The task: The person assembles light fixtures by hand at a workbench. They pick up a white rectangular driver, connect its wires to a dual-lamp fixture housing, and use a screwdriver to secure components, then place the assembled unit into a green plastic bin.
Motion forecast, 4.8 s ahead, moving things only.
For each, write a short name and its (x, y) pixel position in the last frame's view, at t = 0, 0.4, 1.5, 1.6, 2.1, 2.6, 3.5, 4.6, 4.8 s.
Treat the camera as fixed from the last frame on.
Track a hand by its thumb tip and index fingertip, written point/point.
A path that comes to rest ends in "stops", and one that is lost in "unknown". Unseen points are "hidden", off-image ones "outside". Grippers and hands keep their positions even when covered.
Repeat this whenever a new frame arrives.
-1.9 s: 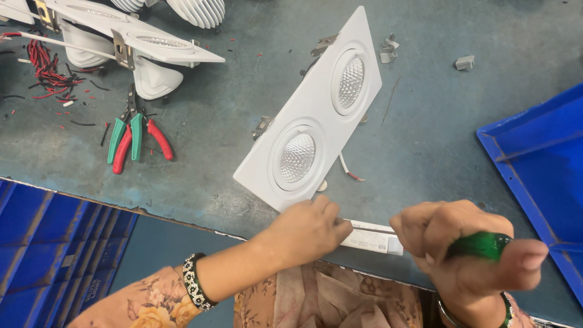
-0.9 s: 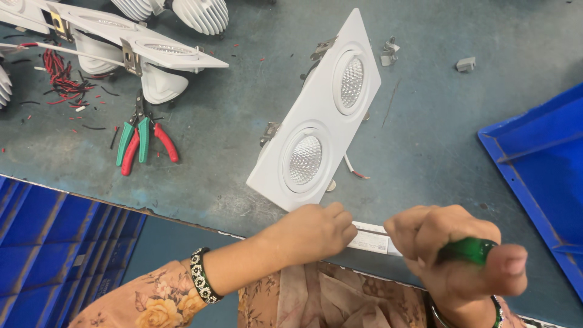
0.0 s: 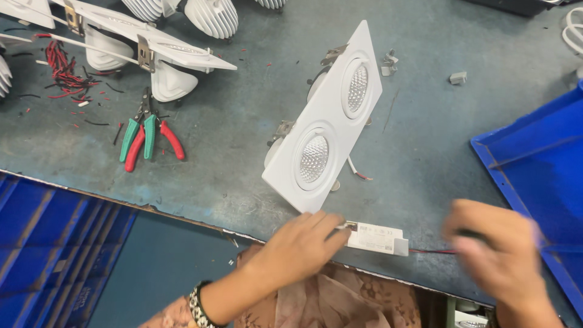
green-handled screwdriver: (472, 237) (419, 201) stops
white rectangular LED driver: (373, 239) (373, 239) (373, 239) (373, 239) (365, 237) (363, 233) (363, 233) (355, 224) (352, 222)
small grey plastic terminal cover: (457, 78) (457, 78) (385, 177) (382, 179) (329, 248) (313, 239) (313, 232) (344, 261) (344, 267)
left hand: (335, 247)/(340, 235) (331, 242)/(328, 227) (329, 248)/(322, 233) (331, 250)/(324, 231) (336, 245)/(331, 225) (336, 242)/(332, 223) (338, 244)/(332, 221) (351, 246)/(342, 208) (353, 241)/(346, 206)
right hand: (447, 239)/(457, 235) (422, 146)/(422, 128) (401, 172)/(382, 159) (393, 175)/(381, 158) (358, 237)/(350, 213) (355, 233)/(349, 211) (357, 232)/(351, 212) (350, 233)/(356, 212) (352, 241)/(353, 223)

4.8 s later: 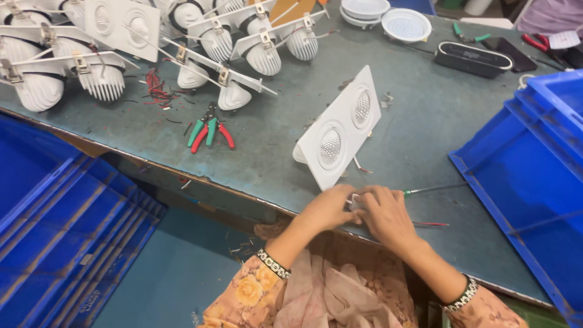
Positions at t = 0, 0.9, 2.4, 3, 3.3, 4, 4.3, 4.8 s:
white dual-lamp fixture: (343, 127) (343, 127) (343, 127) (343, 127) (343, 127) (343, 127) (338, 132) (315, 135)
white rectangular LED driver: (359, 202) (366, 202) (382, 217) (382, 212) (383, 210) (358, 203) stops
white rectangular LED driver: hidden hidden hidden hidden hidden (489, 189) (414, 164) (393, 177)
small grey plastic terminal cover: (354, 200) (351, 200) (361, 210) (362, 206) (363, 204) (339, 197) stops
left hand: (359, 219)/(354, 194) (351, 210)/(352, 195) (351, 217)/(351, 200) (352, 209)/(352, 198) (355, 210)/(354, 199) (341, 130)/(328, 114) (317, 133)/(307, 119) (323, 157)/(329, 142)
right hand: (359, 212)/(360, 198) (352, 207)/(361, 197) outside outside outside (507, 206)/(511, 176) (417, 176)/(423, 159) (400, 188)/(402, 180)

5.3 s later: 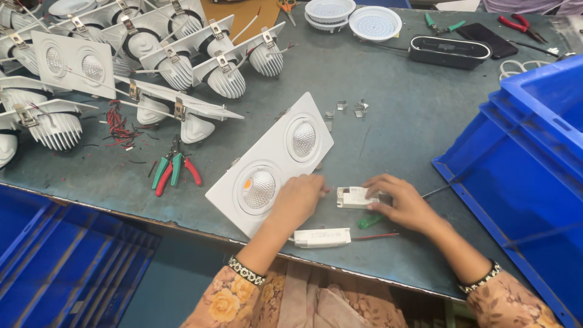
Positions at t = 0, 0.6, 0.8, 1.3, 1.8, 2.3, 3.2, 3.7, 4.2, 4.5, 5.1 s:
left hand: (323, 193)/(321, 189) (334, 176)/(331, 171) (333, 173)/(330, 171) (335, 177)/(332, 173) (334, 178)/(332, 174) (335, 179)/(332, 176) (335, 181)/(333, 178) (333, 179)/(330, 176) (337, 184)/(334, 178) stops
right hand: (369, 205)/(369, 196) (343, 174)/(343, 173) (343, 175)/(342, 175) (345, 179)/(346, 178) (347, 179)/(344, 171) (350, 177)/(344, 174) (347, 181)/(345, 176) (343, 182)/(345, 182) (360, 179)/(359, 174) (353, 183)/(345, 177) (349, 180)/(348, 186)

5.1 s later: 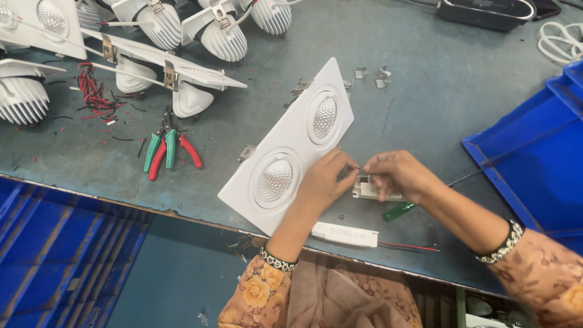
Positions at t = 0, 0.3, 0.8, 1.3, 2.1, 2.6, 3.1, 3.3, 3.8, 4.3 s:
right hand: (367, 167)/(366, 174) (381, 166)/(376, 170) (367, 171)/(367, 167) (388, 164)/(387, 172) (365, 183)/(366, 181) (371, 167)/(368, 159) (369, 169)/(370, 174) (370, 168)/(370, 174) (383, 175)/(366, 166) (367, 165)/(374, 178)

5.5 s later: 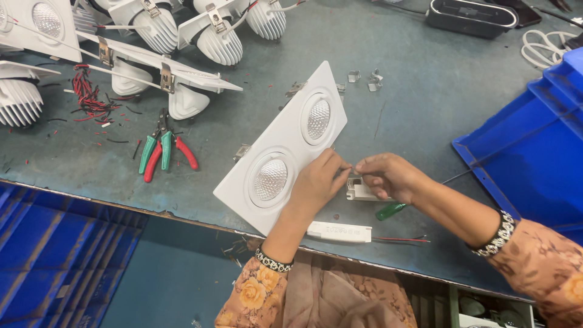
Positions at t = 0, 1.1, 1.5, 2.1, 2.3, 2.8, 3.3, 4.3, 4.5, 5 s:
green-handled screwdriver: (399, 207) (399, 207) (397, 206) (456, 168) (511, 129) (450, 109) (438, 110) (435, 107) (433, 107) (429, 104)
left hand: (348, 171)/(343, 166) (346, 172)/(346, 166) (342, 180)/(341, 174) (343, 183)/(341, 177) (343, 185)/(344, 180) (345, 181)/(344, 178) (345, 182)/(343, 178) (342, 183)/(344, 179) stops
right hand: (361, 164)/(359, 174) (357, 172)/(360, 171) (399, 211)/(397, 201) (458, 195)/(458, 181) (548, 142)/(517, 142) (518, 120)/(456, 154) (505, 123)/(446, 159) (497, 123)/(441, 160) (493, 122)/(438, 160) (479, 128)/(425, 166)

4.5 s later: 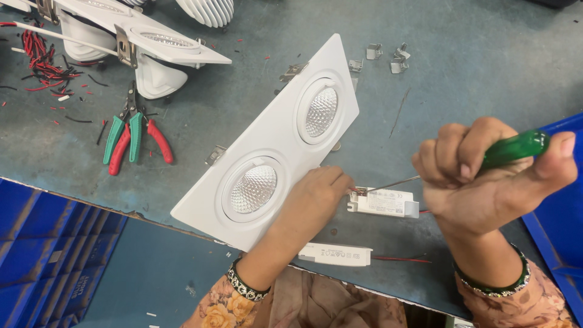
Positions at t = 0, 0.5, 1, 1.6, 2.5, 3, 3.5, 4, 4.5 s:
green-handled screwdriver: (499, 153) (478, 167) (462, 177) (442, 196) (430, 197) (487, 163) (486, 159) stops
right hand: (575, 151)/(475, 185) (553, 163)/(455, 194) (528, 172)/(442, 203) (492, 195)/(428, 215) (479, 194)/(420, 213) (564, 156)/(467, 192) stops

